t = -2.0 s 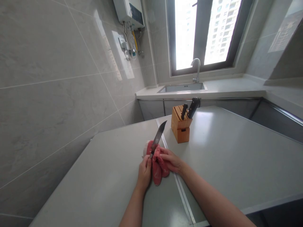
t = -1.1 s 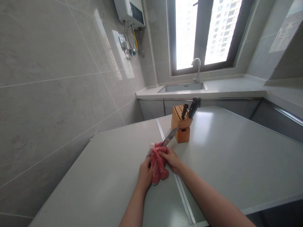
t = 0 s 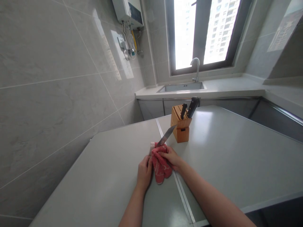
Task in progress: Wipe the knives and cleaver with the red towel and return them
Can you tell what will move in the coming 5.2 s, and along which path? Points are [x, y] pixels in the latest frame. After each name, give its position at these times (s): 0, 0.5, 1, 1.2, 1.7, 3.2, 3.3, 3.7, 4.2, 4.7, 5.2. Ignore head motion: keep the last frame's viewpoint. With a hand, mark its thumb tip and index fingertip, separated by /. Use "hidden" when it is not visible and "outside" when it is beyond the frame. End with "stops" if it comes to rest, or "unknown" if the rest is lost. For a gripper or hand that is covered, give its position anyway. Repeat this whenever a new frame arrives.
large knife with steel and black handle: [162, 141] [159, 140] [156, 139] [157, 141] [162, 142] stops

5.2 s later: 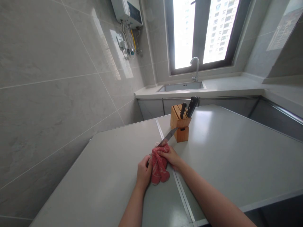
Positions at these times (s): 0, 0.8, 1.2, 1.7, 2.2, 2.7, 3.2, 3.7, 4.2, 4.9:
large knife with steel and black handle: [163, 143] [161, 142] [162, 143] [162, 143] [160, 142] [160, 141] [161, 143] [166, 140] [167, 138] [165, 140]
right hand: [157, 152]/[157, 148] [158, 153]/[157, 149] [158, 152]/[157, 148] [158, 152]/[157, 148] [158, 153]/[157, 149] [157, 152]/[156, 148] [156, 155]/[155, 151] [160, 148]/[158, 145] [161, 146]/[160, 143] [158, 153]/[158, 148]

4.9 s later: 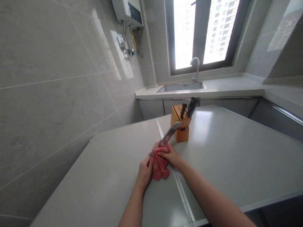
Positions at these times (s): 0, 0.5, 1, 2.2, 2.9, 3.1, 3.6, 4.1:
left hand: [153, 158]/[155, 164] [155, 160]/[158, 158] [154, 160]/[157, 156] [152, 158]/[155, 159] [151, 157]/[153, 157] stops
right hand: [158, 153]/[158, 148] [155, 159]/[156, 152] [154, 158]/[155, 152] [160, 149]/[158, 146] stops

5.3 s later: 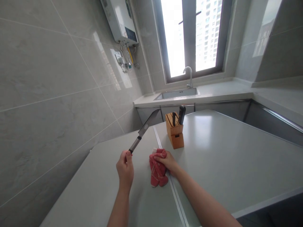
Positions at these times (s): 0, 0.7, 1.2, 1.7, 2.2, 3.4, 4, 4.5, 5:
large knife with steel and black handle: [143, 131] [158, 124] [159, 127] [162, 127] [169, 112] [171, 121] stops
slim black-handled knife: [174, 119] [174, 119] [174, 119] [174, 119] [174, 119] [174, 119] [174, 119] [173, 111] [171, 105]
left hand: [129, 153]/[132, 157] [150, 133]/[146, 145] [156, 133]/[150, 145] [161, 129]/[155, 142] [171, 99]/[163, 107] [179, 115]/[168, 120] [181, 114]/[171, 117] [181, 108]/[177, 110] [168, 90]/[164, 93]

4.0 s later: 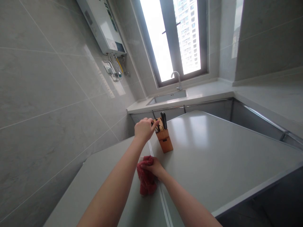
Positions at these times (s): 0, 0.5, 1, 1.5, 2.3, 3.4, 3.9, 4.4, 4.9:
slim black-handled knife: [158, 125] [155, 118] [146, 115] [112, 148] [128, 162] [141, 160] [142, 159] stops
left hand: [159, 121]/[153, 124] [158, 116]/[156, 117] [134, 105]/[134, 106] [89, 159]/[94, 158] [115, 173]/[117, 172] [128, 169]/[130, 169] [129, 168]/[132, 169] [133, 170]/[134, 174] [135, 170]/[136, 175]
right hand: [141, 166]/[142, 160] [141, 166]/[142, 160] [141, 167]/[142, 162] [140, 168]/[141, 163] [141, 165]/[141, 163] [142, 163]/[142, 160] [144, 159]/[145, 157] [145, 157]/[147, 156] [147, 156]/[148, 155]

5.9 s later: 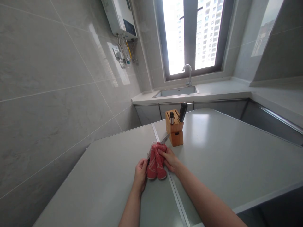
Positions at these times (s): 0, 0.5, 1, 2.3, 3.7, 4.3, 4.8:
red towel: [157, 162] [159, 160] [158, 161] [158, 161] [160, 159] [161, 158] [163, 156]
right hand: [158, 150]/[157, 143] [159, 149]/[158, 146] [158, 150]/[157, 144] [158, 148]/[158, 145] [160, 146]/[160, 144] [162, 145]/[161, 144] [164, 143]/[164, 142]

